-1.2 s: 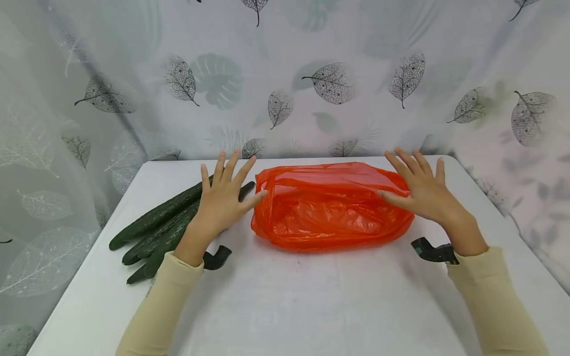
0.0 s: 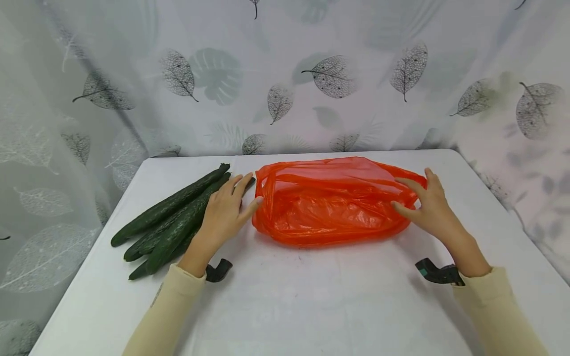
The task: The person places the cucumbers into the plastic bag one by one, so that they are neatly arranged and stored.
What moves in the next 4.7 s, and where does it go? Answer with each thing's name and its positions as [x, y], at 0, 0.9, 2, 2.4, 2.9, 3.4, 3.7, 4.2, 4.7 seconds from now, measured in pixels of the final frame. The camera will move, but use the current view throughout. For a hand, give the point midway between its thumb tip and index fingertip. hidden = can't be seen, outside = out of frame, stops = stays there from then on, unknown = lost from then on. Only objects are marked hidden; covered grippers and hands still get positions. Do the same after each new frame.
dark green cucumber with a tapered tip: [187, 216] [187, 216] [189, 212] [189, 212] [194, 205] [204, 197] [209, 191] [234, 188] [250, 188]
left hand: [258, 187] [216, 199] [206, 204] [205, 203] [213, 194] [220, 187] [224, 181] [244, 180] [262, 184]

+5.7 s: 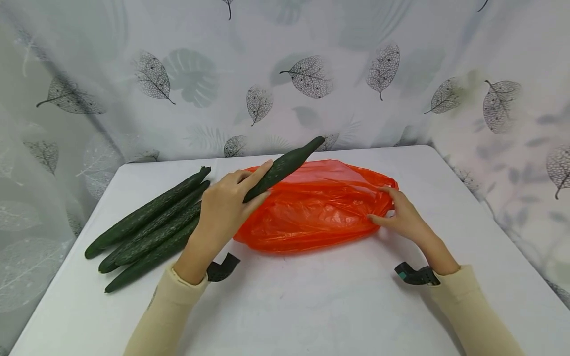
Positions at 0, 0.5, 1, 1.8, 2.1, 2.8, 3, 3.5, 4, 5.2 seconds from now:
dark green cucumber with a tapered tip: [259, 183] [277, 178] [294, 184] [309, 196] [309, 198] [311, 197] [316, 196] [315, 198] [310, 205] [303, 211]
left hand: [273, 179] [288, 178] [307, 184] [321, 197] [322, 198] [323, 197] [327, 197] [328, 199] [321, 205] [309, 212]

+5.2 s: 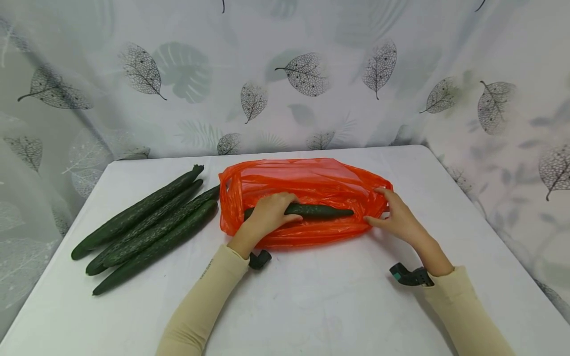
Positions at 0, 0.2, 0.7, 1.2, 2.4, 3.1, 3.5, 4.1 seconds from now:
left hand: [304, 212] [304, 210] [301, 203] [294, 193] [223, 196] [202, 222] [192, 230] [191, 234]

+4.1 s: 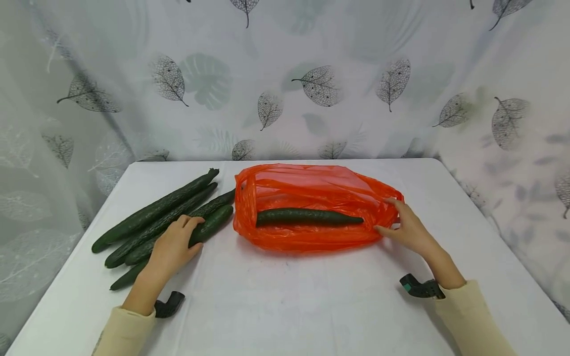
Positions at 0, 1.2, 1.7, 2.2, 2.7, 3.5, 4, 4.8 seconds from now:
long dark green cucumber with a rounded end: [175, 248] [176, 250] [171, 250] [167, 244] [165, 235] [177, 214] [196, 205] [229, 192]
left hand: [205, 233] [207, 233] [206, 231] [201, 224] [201, 214] [211, 195] [229, 189] [266, 182]

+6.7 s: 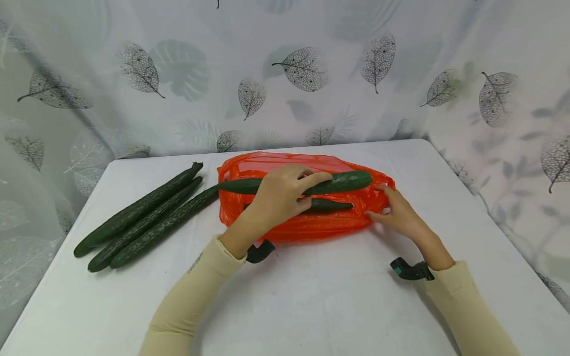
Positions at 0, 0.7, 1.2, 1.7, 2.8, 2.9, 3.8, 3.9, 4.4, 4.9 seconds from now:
left hand: [323, 185] [329, 189] [322, 189] [323, 191] [319, 192] [319, 191] [314, 189] [315, 188] [311, 190] [303, 193]

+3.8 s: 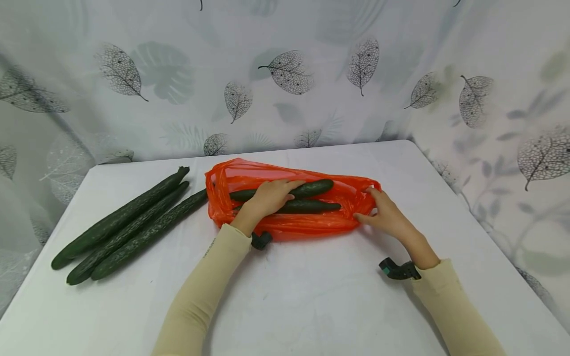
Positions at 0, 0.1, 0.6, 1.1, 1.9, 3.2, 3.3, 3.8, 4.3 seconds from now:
left hand: [303, 191] [303, 190] [300, 192] [291, 195] [287, 206] [235, 203] [229, 204] [202, 212] [184, 210]

